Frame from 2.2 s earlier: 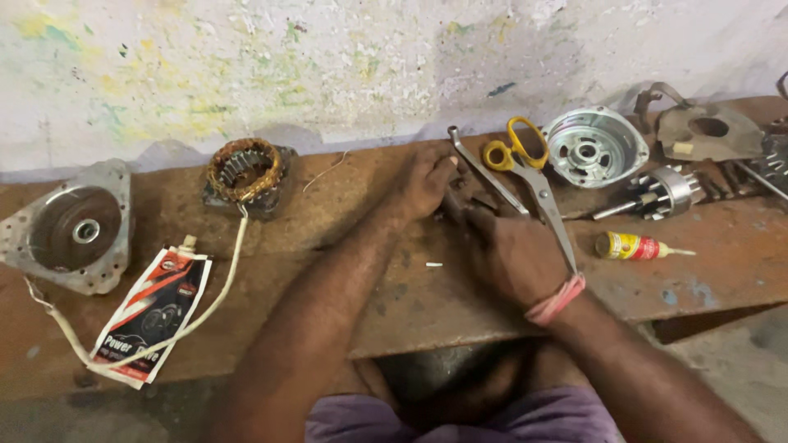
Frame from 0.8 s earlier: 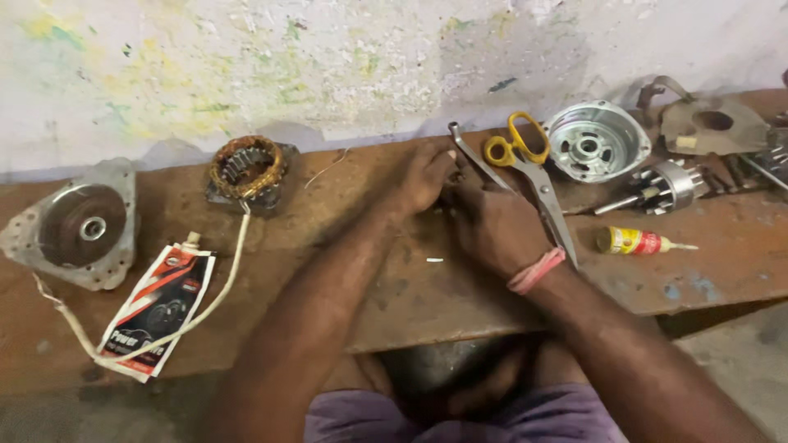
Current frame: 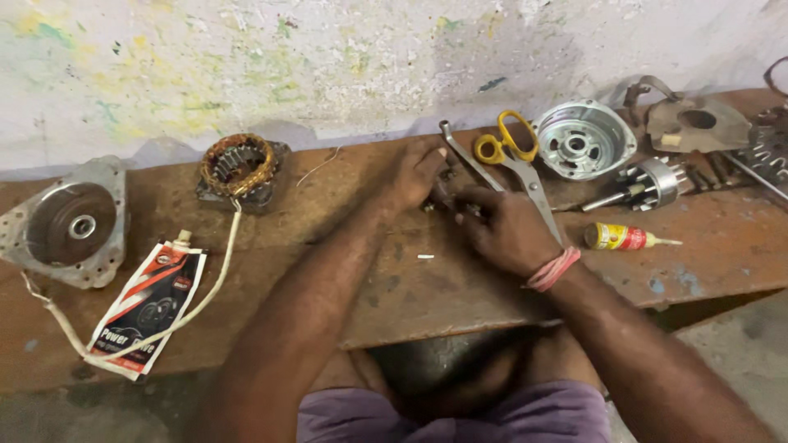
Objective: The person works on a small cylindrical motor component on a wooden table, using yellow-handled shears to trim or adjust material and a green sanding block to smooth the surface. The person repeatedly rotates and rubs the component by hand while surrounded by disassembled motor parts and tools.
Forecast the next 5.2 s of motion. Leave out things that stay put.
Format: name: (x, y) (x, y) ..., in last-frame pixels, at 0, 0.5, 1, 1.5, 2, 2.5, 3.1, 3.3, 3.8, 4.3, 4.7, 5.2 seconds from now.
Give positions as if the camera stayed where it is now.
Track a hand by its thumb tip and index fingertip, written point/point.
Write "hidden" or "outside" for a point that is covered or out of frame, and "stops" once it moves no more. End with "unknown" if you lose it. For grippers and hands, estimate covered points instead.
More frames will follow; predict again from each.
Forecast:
dark green sanding piece: (461, 209) (458, 207) (454, 206) (453, 206) (444, 198) (446, 200) (475, 202) (480, 206) (482, 210) (452, 212) (458, 227) (463, 236)
left hand: (445, 151)/(451, 160) (444, 155)/(452, 163) (442, 154)/(451, 165) (443, 153)/(451, 159) (446, 152)/(454, 163) (445, 152)/(451, 162) (434, 171)/(439, 147) (433, 185)/(445, 146) (435, 171)/(446, 154) (431, 162)/(447, 157) (434, 156)/(450, 157) (435, 153)/(453, 158)
right hand: (461, 218)/(457, 202) (456, 207)/(450, 191) (456, 212)/(449, 197) (453, 214)/(450, 198) (451, 211)/(441, 192) (451, 212)/(447, 197) (481, 203)/(484, 175) (498, 202)/(491, 178) (492, 198)/(489, 182) (457, 231)/(458, 218) (457, 236)/(441, 203) (456, 229)/(444, 214)

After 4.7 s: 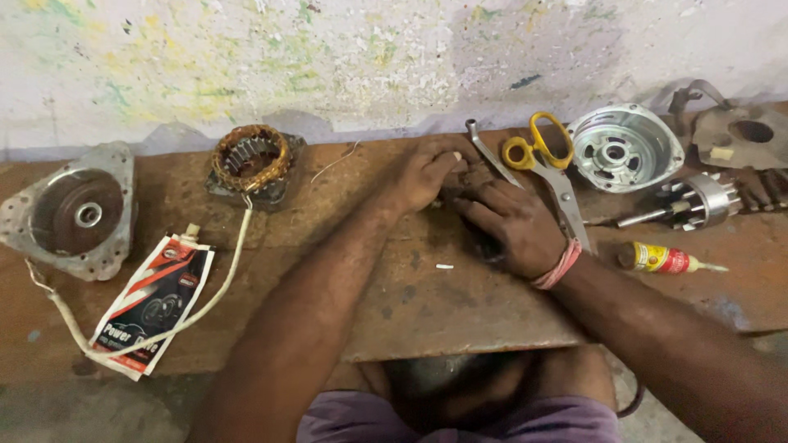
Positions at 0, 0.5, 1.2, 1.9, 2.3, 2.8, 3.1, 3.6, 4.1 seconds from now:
right hand: (479, 244)/(463, 208) (477, 235)/(465, 219) (472, 239)/(467, 224) (468, 226)/(464, 213) (466, 225)/(463, 214) (467, 231)/(458, 212) (470, 234)/(466, 219) (466, 227)/(467, 216) (471, 226)/(465, 213)

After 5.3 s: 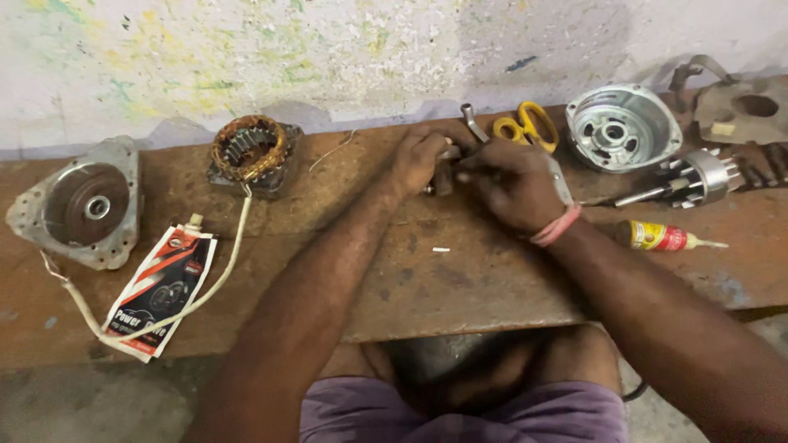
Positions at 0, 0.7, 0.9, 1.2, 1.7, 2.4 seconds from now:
dark green sanding piece: (475, 176) (477, 197) (471, 177) (477, 188) (471, 178) (476, 188)
right hand: (471, 182)/(465, 172) (466, 198)/(460, 190) (467, 178)/(466, 171) (472, 182)/(467, 181) (462, 177)/(465, 172) (469, 186)/(467, 180)

